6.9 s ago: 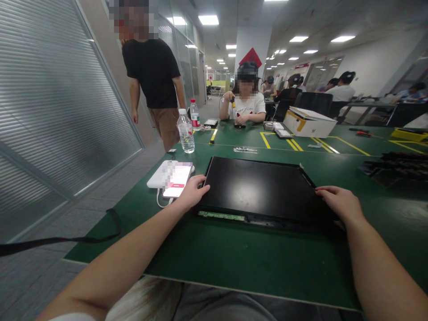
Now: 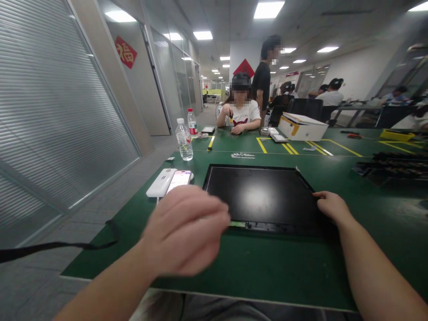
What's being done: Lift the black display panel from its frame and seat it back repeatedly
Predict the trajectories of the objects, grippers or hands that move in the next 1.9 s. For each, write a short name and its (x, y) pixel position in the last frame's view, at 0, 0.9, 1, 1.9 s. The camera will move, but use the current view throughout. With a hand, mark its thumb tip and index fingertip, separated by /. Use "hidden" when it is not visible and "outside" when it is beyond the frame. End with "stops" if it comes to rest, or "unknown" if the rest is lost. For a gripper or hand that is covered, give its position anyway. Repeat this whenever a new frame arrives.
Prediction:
left hand: (219, 213)/(226, 198) (199, 196)/(200, 197) (200, 195)/(200, 195) (206, 184)/(201, 180)

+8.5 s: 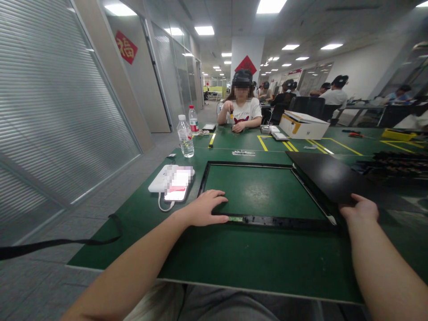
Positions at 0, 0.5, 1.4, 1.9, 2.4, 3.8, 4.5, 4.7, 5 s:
black display panel: (338, 178) (344, 177) (297, 164) (262, 175) (249, 177) (264, 171) (265, 174) stops
left hand: (228, 220)/(229, 202) (228, 221)/(229, 202) (200, 167)/(208, 168) (195, 170)/(194, 172) (185, 167)/(191, 164) (213, 186)/(211, 171) (215, 188)/(211, 167) stops
right hand: (349, 196)/(359, 190) (348, 195)/(358, 189) (350, 183)/(346, 172) (327, 185)/(321, 177) (304, 191)/(296, 190) (322, 183)/(325, 176) stops

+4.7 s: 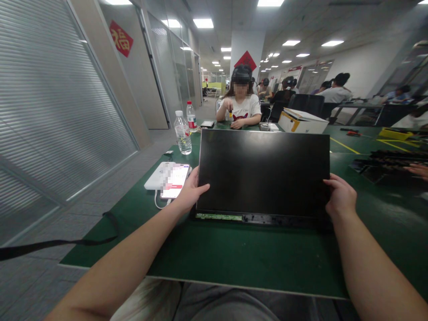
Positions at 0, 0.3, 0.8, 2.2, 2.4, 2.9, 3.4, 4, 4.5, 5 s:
black display panel: (264, 172) (264, 173) (263, 174) (259, 184) (260, 188) stops
left hand: (212, 186)/(208, 164) (213, 187)/(210, 166) (213, 187)/(210, 167) (216, 196)/(215, 184) (217, 198)/(216, 188) stops
right hand: (323, 181)/(328, 174) (322, 182)/(326, 174) (322, 182)/(325, 174) (321, 182)/(318, 180) (315, 183)/(314, 181) unknown

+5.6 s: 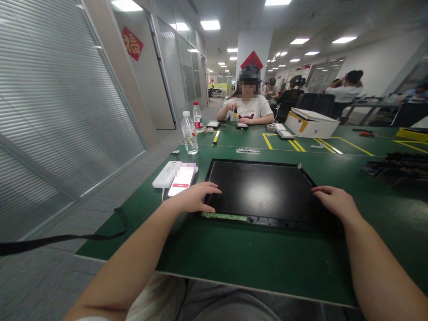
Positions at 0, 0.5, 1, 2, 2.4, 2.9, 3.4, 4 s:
left hand: (214, 212)/(222, 195) (214, 211)/(224, 199) (214, 209)/(223, 199) (215, 209)/(220, 192) (215, 209)/(220, 192) (216, 209)/(220, 190) (216, 209)/(220, 190) (208, 189)/(209, 185)

